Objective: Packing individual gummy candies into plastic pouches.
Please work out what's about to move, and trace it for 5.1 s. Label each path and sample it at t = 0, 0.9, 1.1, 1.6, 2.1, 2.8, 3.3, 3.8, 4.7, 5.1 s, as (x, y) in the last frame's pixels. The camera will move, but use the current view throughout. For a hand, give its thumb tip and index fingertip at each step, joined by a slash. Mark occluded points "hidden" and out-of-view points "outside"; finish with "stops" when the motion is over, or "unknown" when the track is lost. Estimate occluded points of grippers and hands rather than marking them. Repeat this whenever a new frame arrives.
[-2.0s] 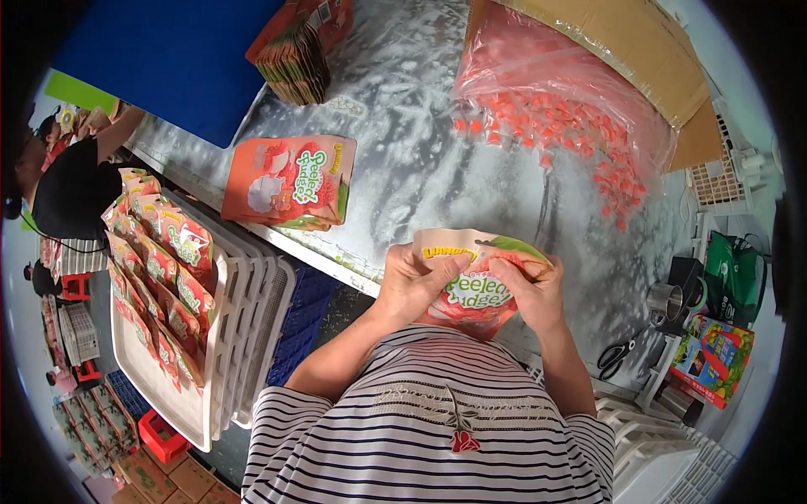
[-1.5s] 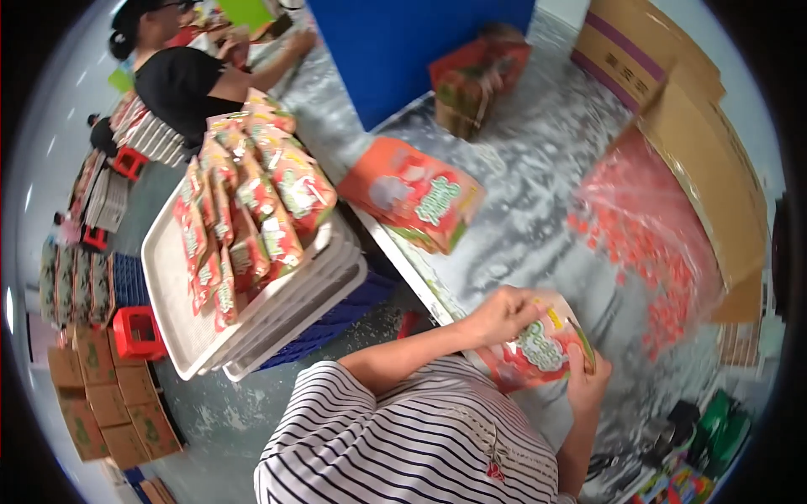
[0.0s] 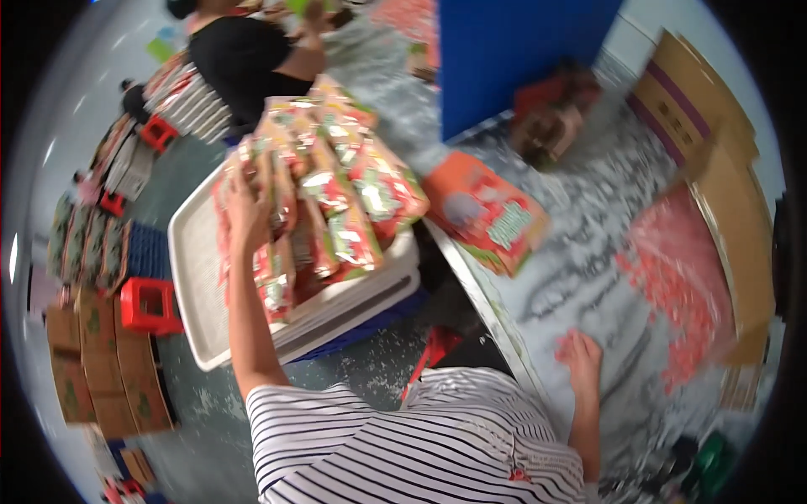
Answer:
filled orange candy pouch: (251, 174) (250, 155) (250, 155) (250, 155) (250, 155) (250, 155) (250, 155) hidden hidden hidden
orange candy pouch: (488, 212) (487, 222) (498, 238) (504, 264) (523, 363) (534, 326) (498, 315) (522, 366) (543, 375) (539, 375)
left hand: (261, 192)/(245, 169) (514, 279)/(516, 254) (518, 281)/(520, 258) (526, 308)/(541, 275) (528, 367)/(555, 353) (546, 370)/(547, 360) (557, 369)/(555, 353) (549, 396)/(550, 389) (553, 380)/(561, 374) (549, 379)/(556, 372)
right hand: (575, 333)/(566, 332) (559, 317)/(549, 309) (546, 295)/(536, 286) (536, 296)/(530, 301) (547, 362)/(551, 373) (585, 322)/(578, 317) (642, 251)/(654, 242) (604, 347)/(621, 327) (607, 409)/(630, 395) (591, 414)/(617, 403)

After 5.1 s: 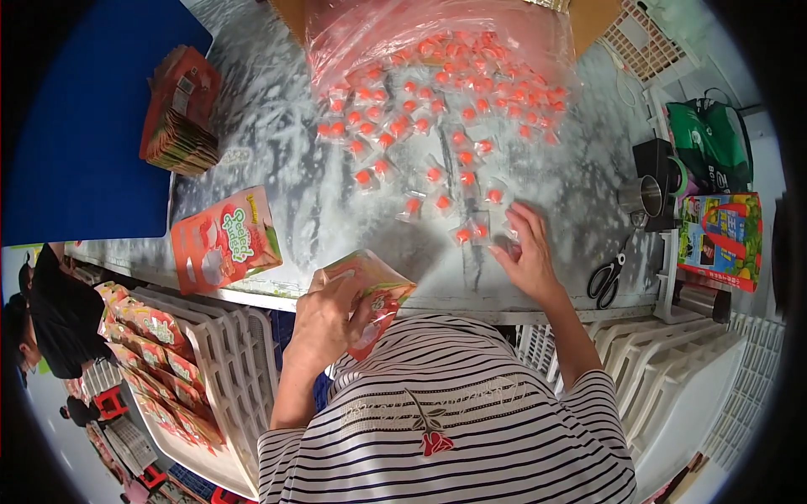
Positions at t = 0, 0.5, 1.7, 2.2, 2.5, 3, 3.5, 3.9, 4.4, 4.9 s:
handful of wrapped red gummies: (489, 223) (507, 233) (408, 247) hidden hidden hidden hidden hidden hidden hidden
handful of wrapped red gummies: hidden (463, 166) (463, 166) (463, 166) (463, 166) (462, 165) (471, 188) (473, 207) (477, 205) (479, 222)
left hand: (368, 301)/(364, 290) (373, 300)/(365, 292) (407, 306)/(410, 286) (401, 306)/(401, 293) (395, 302)/(393, 293) (374, 304)/(368, 293) (377, 301)/(371, 294) (377, 301)/(371, 289) stops
right hand: (494, 248)/(508, 212) (493, 253)/(508, 214) (386, 254)/(388, 232) (413, 298)/(413, 290) (418, 268)/(405, 258) (448, 169)/(462, 131) (469, 189)/(472, 166) (431, 220)/(435, 194) (449, 213)/(448, 201) (473, 242)/(481, 188)

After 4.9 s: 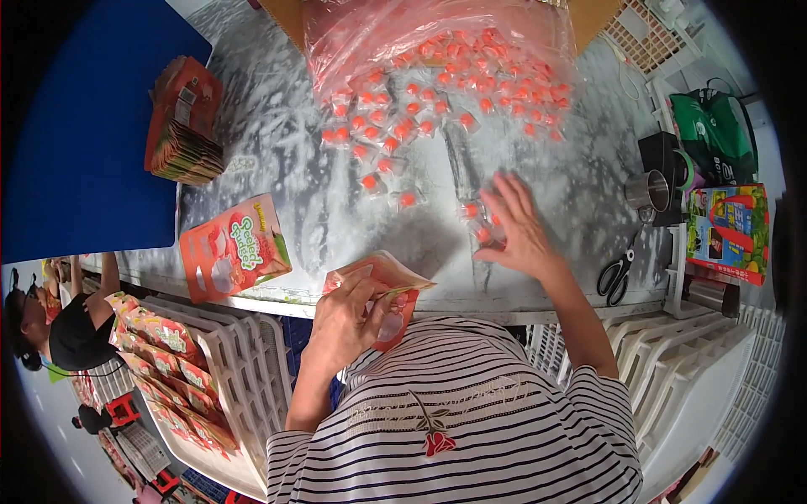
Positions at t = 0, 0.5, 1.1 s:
handful of wrapped red gummies: (487, 223) (512, 204) hidden
left hand: (384, 301)/(381, 288) (390, 300)/(388, 286) (403, 293)/(400, 276)
right hand: (481, 243)/(488, 189) (487, 208)/(493, 200) (403, 255)/(397, 234)

